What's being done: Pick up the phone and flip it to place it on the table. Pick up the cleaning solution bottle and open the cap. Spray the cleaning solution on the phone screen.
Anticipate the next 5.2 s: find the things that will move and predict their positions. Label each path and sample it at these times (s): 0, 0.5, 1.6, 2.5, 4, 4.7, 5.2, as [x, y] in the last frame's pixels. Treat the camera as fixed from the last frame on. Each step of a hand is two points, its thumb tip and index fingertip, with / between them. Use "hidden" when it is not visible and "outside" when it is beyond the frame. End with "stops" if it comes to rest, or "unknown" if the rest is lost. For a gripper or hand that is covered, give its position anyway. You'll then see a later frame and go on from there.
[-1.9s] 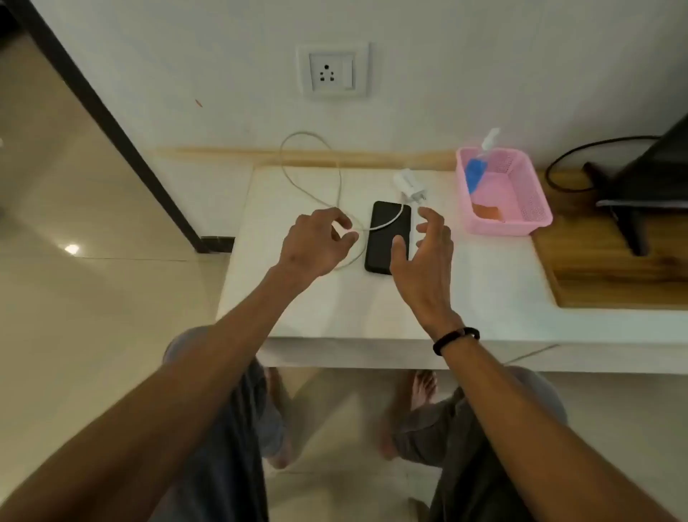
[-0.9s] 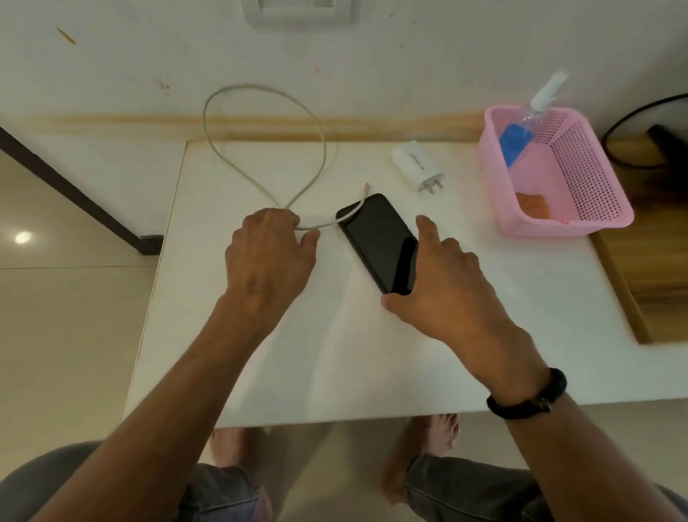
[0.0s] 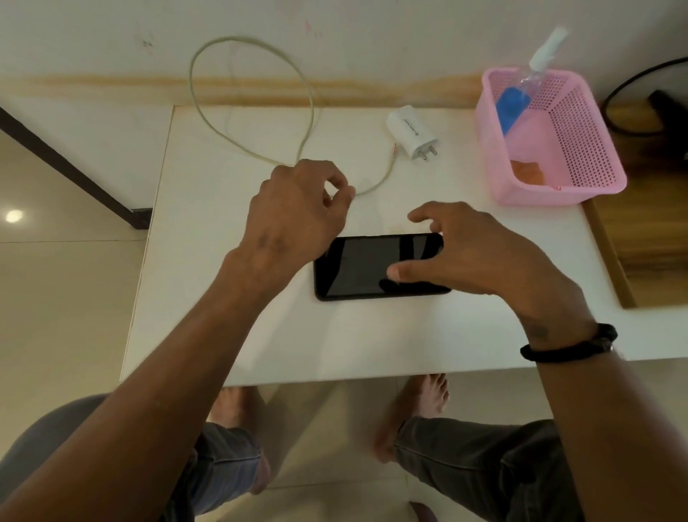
black smartphone: [382, 266] [368, 267] stops
spray bottle of blue solution: [520, 97] [520, 97] [439, 165] [414, 230] [437, 239] [438, 245] [446, 296]
small clear bottle cap: [556, 39] [556, 39] [507, 60] hidden hidden hidden hidden
left hand: [351, 184]/[344, 186] [448, 120]/[462, 89] [412, 67]/[423, 57] [392, 108]/[418, 109] [431, 114]/[454, 122] [438, 168]/[436, 168] [403, 187]/[402, 182]
right hand: [389, 273]/[408, 211] [494, 129]/[505, 101] [422, 176]/[451, 150] [408, 120]/[378, 184] [441, 126]/[400, 187] [450, 107]/[381, 177] [409, 172]/[395, 231]

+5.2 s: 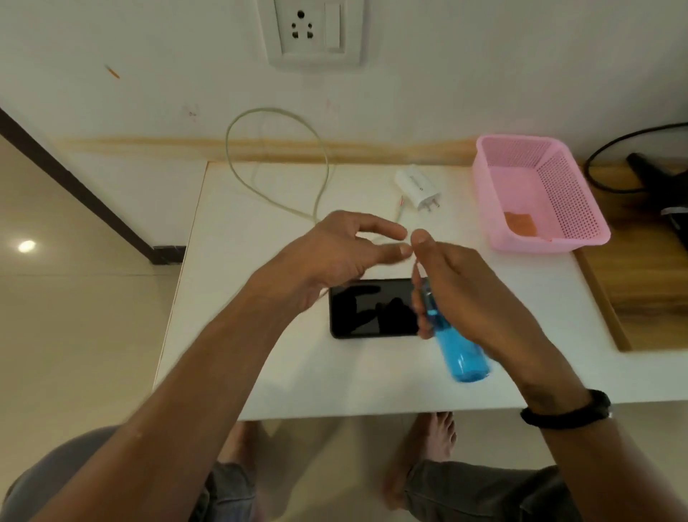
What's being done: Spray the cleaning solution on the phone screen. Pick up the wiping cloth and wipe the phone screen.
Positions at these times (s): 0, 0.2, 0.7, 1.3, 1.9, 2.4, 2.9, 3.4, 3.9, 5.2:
spray bottle of blue solution: [451, 338] [482, 363] [452, 368] [389, 338] [386, 325] [460, 319] [461, 320] [455, 297] [444, 276] [470, 227]
small clear bottle cap: hidden hidden hidden hidden hidden hidden hidden [384, 208] [411, 215] [499, 191]
left hand: [412, 241]/[410, 236] [374, 236]/[360, 240] [353, 232]/[335, 233] [349, 222]/[331, 225] [349, 219]/[331, 220] [348, 217]/[332, 220] [347, 227]/[373, 222] [403, 213]/[396, 202] [414, 202]/[405, 204] [440, 221]/[430, 225]
right hand: [417, 229]/[405, 278] [416, 259]/[432, 260] [409, 297]/[427, 288] [361, 338]/[366, 291] [368, 321]/[368, 280] [433, 316]/[442, 271] [434, 313]/[443, 274] [421, 287]/[454, 241] [410, 269]/[450, 228] [575, 156]/[543, 169]

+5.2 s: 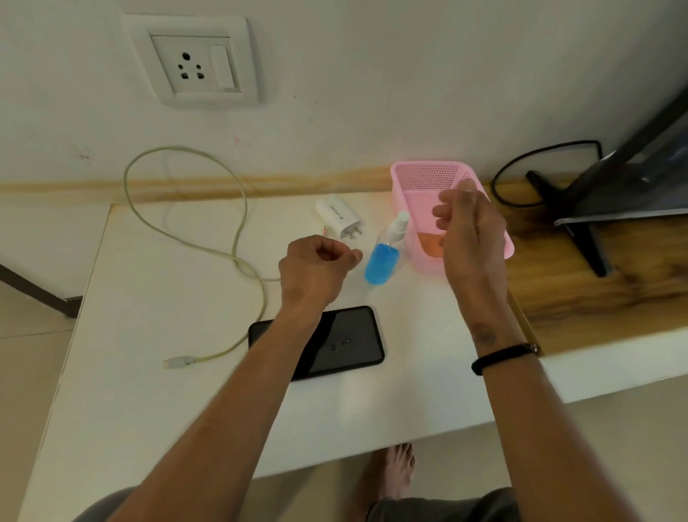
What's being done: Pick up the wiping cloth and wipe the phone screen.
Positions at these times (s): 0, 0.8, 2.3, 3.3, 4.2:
orange wiping cloth: [431, 244] [432, 237] [354, 319] [370, 339] [370, 339]
left hand: [357, 249]/[349, 254] [323, 263]/[345, 244] [290, 389]/[284, 316] [289, 383]/[281, 319] [288, 381]/[280, 317]
right hand: [463, 183]/[442, 194] [419, 227]/[428, 265] [334, 313]/[348, 321] [372, 336]/[356, 339] [377, 342]/[361, 338]

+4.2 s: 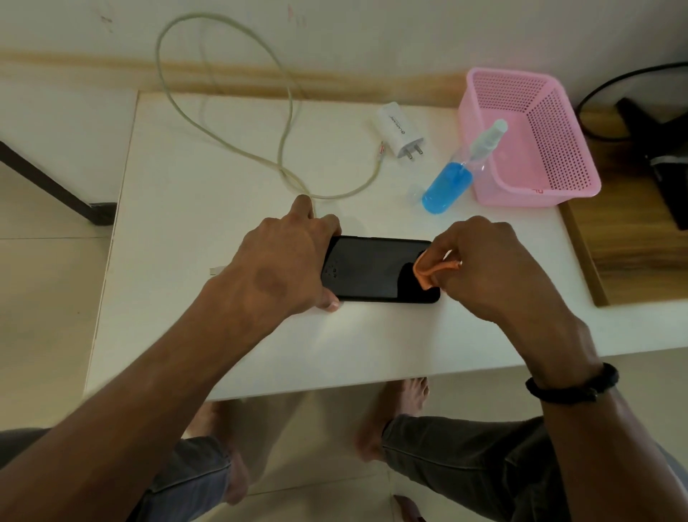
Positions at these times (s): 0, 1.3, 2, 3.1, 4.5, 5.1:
black smartphone: [380, 269] [377, 269] [377, 268] [358, 266] [383, 244] [369, 262]
orange wiping cloth: [430, 269] [408, 248] [417, 267] [393, 285] [325, 285] [401, 288]
left hand: [340, 302]/[331, 237] [339, 299]/[331, 238] [322, 301]/[334, 236] [327, 299]/[317, 231] [328, 297]/[322, 182] [327, 300]/[322, 180]
right hand: [435, 273]/[420, 267] [419, 243]/[401, 247] [416, 273]/[411, 270] [396, 286]/[379, 279] [327, 292]/[303, 271] [408, 284]/[399, 266]

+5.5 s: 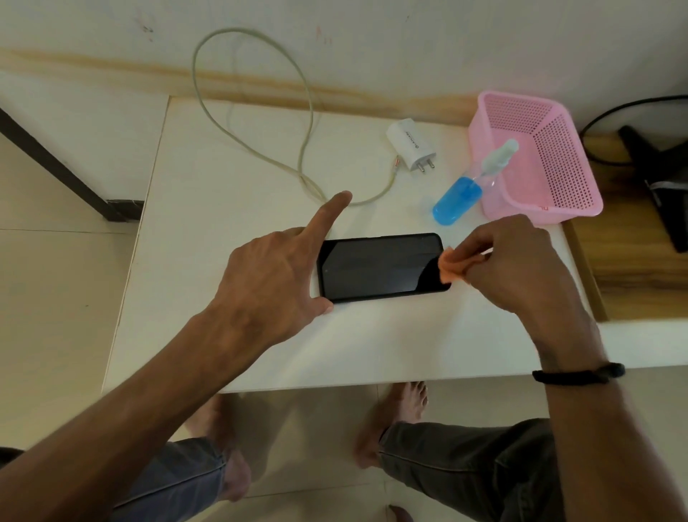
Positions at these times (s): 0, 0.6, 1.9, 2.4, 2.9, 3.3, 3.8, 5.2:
black smartphone: [383, 267] [362, 288] [369, 266] [414, 260] [393, 259] [376, 267] [369, 286] [369, 294]
orange wiping cloth: [455, 265] [385, 253] [414, 230] [335, 242] [327, 285] [393, 286] [417, 256] [422, 257]
left hand: [334, 303]/[339, 184] [366, 232]/[370, 235] [344, 308]/[323, 237] [340, 310]/[324, 239] [328, 306]/[321, 242] [337, 316]/[323, 245] [326, 335]/[307, 262] [330, 338]/[307, 260]
right hand: [440, 263]/[453, 258] [408, 218]/[382, 238] [413, 221]/[424, 257] [332, 238]/[343, 264] [332, 297]/[325, 281] [387, 283]/[402, 285] [423, 248]/[415, 248] [430, 260]/[426, 263]

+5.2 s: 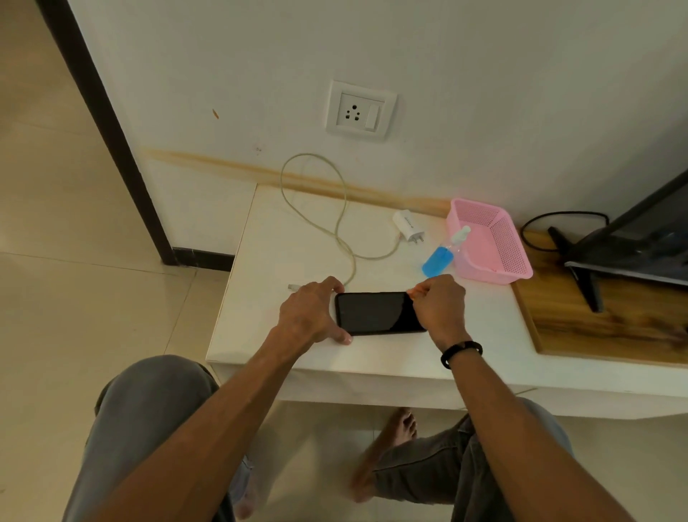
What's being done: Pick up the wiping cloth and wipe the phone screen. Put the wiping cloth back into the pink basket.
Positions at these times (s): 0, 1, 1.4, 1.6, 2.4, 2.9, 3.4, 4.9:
black smartphone: [381, 312] [394, 309] [372, 310] [377, 311] [370, 314] [376, 311] [398, 312] [397, 310]
orange wiping cloth: [415, 292] [341, 320] [384, 324] [413, 320] [368, 291] [418, 309] [336, 298] [481, 257]
left hand: [353, 339]/[340, 289] [350, 340]/[337, 289] [353, 338]/[337, 287] [353, 337]/[338, 286] [351, 336]/[336, 287] [355, 337]/[337, 287] [344, 337]/[333, 278] [434, 210]/[424, 242]
right hand: [420, 293]/[417, 296] [352, 323]/[336, 320] [400, 324]/[384, 328] [425, 320]/[413, 322] [384, 293]/[372, 301] [421, 321]/[414, 326] [332, 303]/[325, 301] [493, 245]/[492, 245]

